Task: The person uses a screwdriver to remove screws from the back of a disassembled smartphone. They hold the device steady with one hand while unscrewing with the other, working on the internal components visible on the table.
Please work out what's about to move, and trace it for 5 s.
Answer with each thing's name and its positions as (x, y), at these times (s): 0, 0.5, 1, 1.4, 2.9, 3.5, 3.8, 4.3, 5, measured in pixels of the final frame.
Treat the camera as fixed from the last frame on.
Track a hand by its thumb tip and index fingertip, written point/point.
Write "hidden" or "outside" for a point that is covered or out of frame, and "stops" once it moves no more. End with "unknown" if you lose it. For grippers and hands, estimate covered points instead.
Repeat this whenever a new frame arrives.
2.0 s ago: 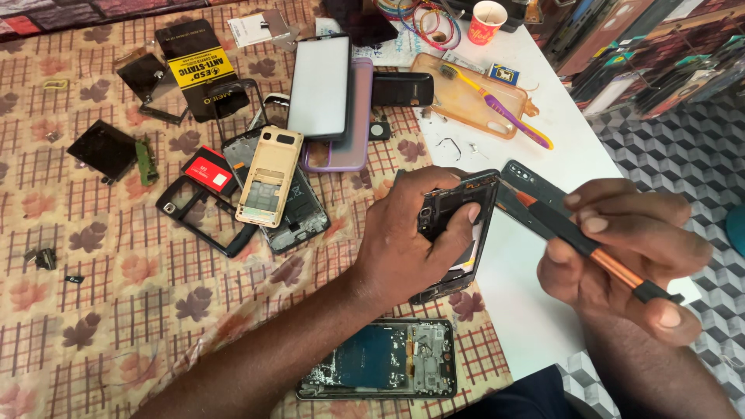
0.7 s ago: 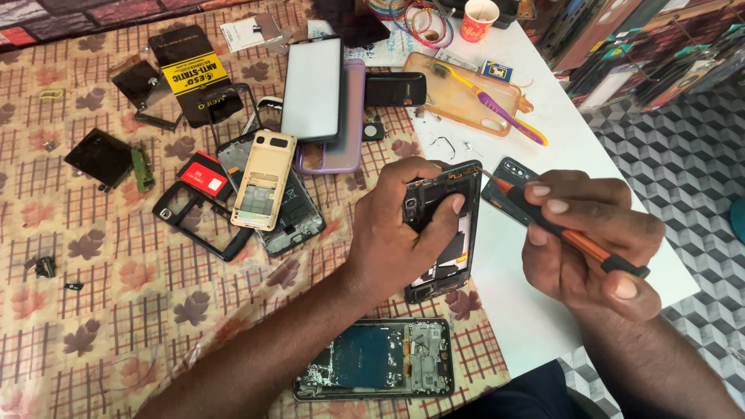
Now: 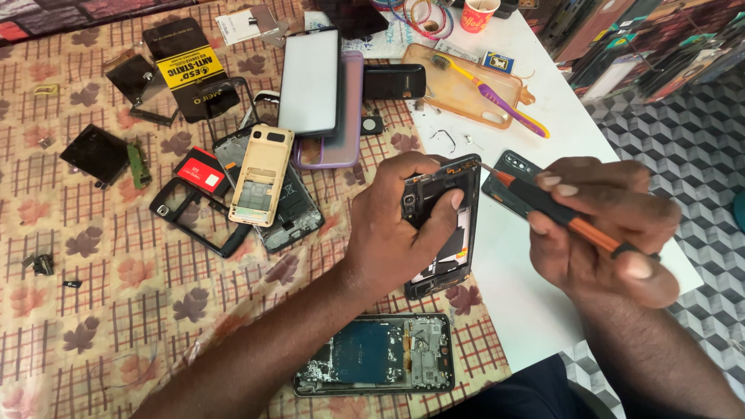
orange and black precision screwdriver: (567, 216) (571, 218) (575, 219) (552, 222) (548, 158) (541, 151) (540, 157) (532, 154) (520, 152)
left hand: (454, 198)/(429, 165) (456, 201)/(431, 170) (456, 201)/(433, 169) (454, 194)/(424, 154) (446, 192)/(427, 155) (440, 209)/(428, 152) (435, 215)/(428, 154) (448, 194)/(427, 158) (445, 191)/(427, 159)
right hand: (534, 210)/(629, 251) (539, 218)/(640, 257) (540, 220)/(646, 258) (527, 216)/(627, 221) (527, 167)/(550, 141) (519, 164)/(619, 129) (525, 166)/(615, 136) (521, 167)/(603, 135) (512, 160)/(577, 133)

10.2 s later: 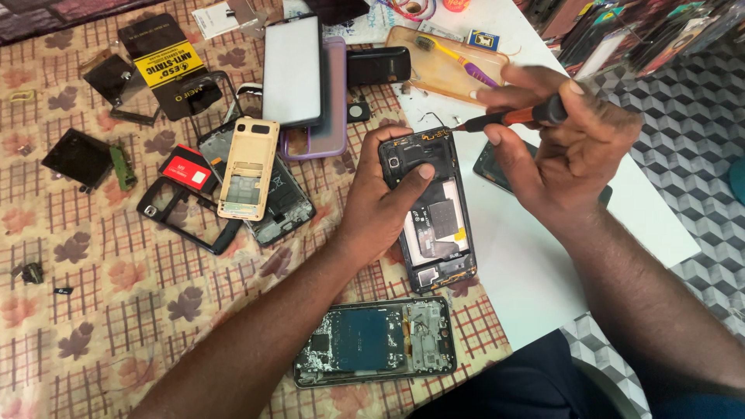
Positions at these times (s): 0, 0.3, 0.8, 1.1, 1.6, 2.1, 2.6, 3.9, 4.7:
orange and black precision screwdriver: (508, 118) (491, 134) (509, 114) (497, 120) (504, 117) (670, 89) (575, 168) (526, 149) (476, 135)
left hand: (430, 169)/(410, 134) (428, 170)/(409, 134) (435, 183)/(421, 142) (436, 180)/(418, 142) (435, 180)/(418, 146) (431, 174)/(412, 140) (431, 174)/(413, 140) (418, 194)/(408, 135) (422, 192)/(396, 124)
right hand: (497, 135)/(561, 93) (497, 148)/(532, 117) (502, 134)/(545, 77) (489, 140)/(519, 92) (482, 140)/(533, 87) (642, 113)/outside (559, 189)/(568, 174) (509, 159)/(506, 145) (445, 146)/(455, 134)

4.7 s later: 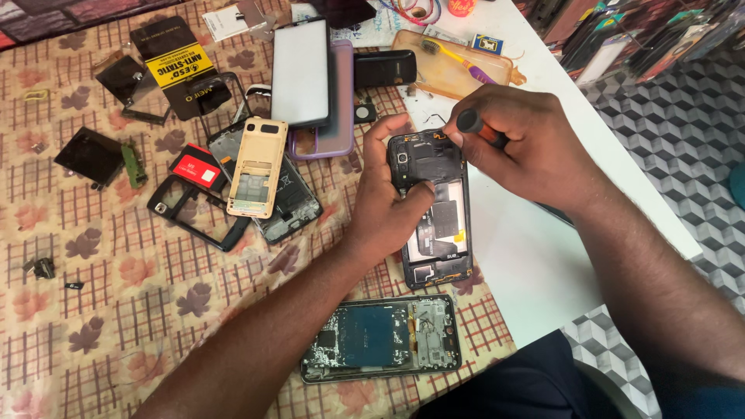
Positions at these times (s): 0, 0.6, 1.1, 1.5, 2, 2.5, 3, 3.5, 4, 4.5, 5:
orange and black precision screwdriver: (484, 130) (474, 128) (443, 134) (482, 123) (485, 122) (472, 160) (464, 164) (464, 166) (466, 169) (461, 173) (459, 169)
right hand: (453, 140)/(464, 129) (449, 139)/(456, 128) (435, 148)/(445, 137) (459, 140)/(462, 127) (461, 138)/(463, 126) (464, 177)/(468, 166) (462, 183)/(459, 164) (459, 183)/(459, 166) (462, 189)/(461, 171) stops

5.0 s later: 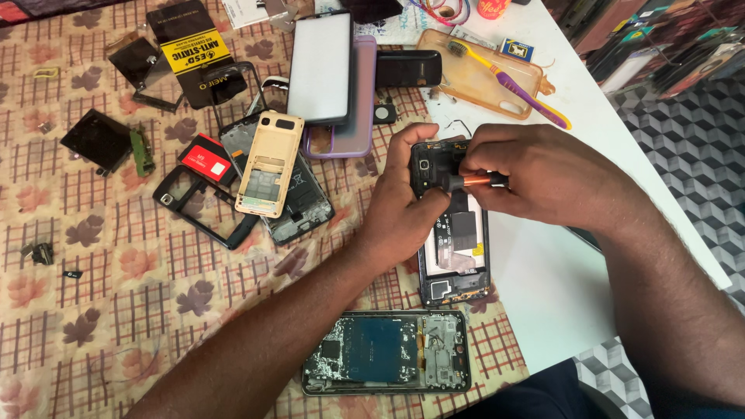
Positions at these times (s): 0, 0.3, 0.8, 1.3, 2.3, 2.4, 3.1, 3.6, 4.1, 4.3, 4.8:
orange and black precision screwdriver: (475, 180) (473, 179) (471, 176) (485, 167) (526, 137) (521, 135) (520, 145) (519, 153) (514, 161) (510, 159) (507, 151)
left hand: (440, 192)/(430, 129) (444, 193)/(432, 127) (442, 192)/(428, 129) (441, 192)/(430, 131) (453, 194)/(437, 134) (457, 199)/(437, 137) (458, 197)/(437, 135) (457, 197)/(437, 136) (453, 199)/(436, 137) stops
right hand: (476, 203)/(475, 178) (475, 202)/(478, 181) (475, 198)/(477, 179) (473, 190)/(486, 172) (509, 157)/(499, 128) (502, 157)/(510, 106) (504, 174)/(516, 119) (500, 182)/(516, 134) (522, 178)/(508, 142) (516, 176)/(512, 133) (507, 181)/(543, 122)

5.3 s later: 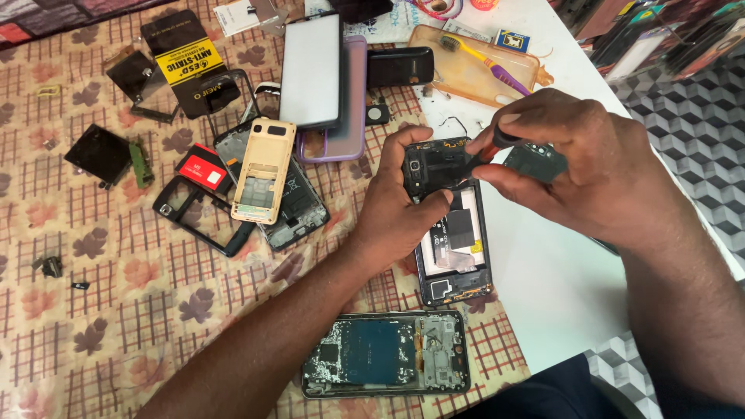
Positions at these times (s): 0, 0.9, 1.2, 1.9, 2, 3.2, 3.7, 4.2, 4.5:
orange and black precision screwdriver: (487, 154) (494, 160) (495, 162) (497, 167) (498, 175) (502, 173) (503, 177) (508, 167) (508, 165)
right hand: (482, 187)/(505, 116) (490, 185)/(532, 137) (490, 192)/(533, 144) (492, 191)/(517, 136) (485, 198)/(531, 145) (489, 202)/(544, 169) (489, 203)/(531, 165) (483, 188)/(541, 142) (487, 187)/(541, 138)

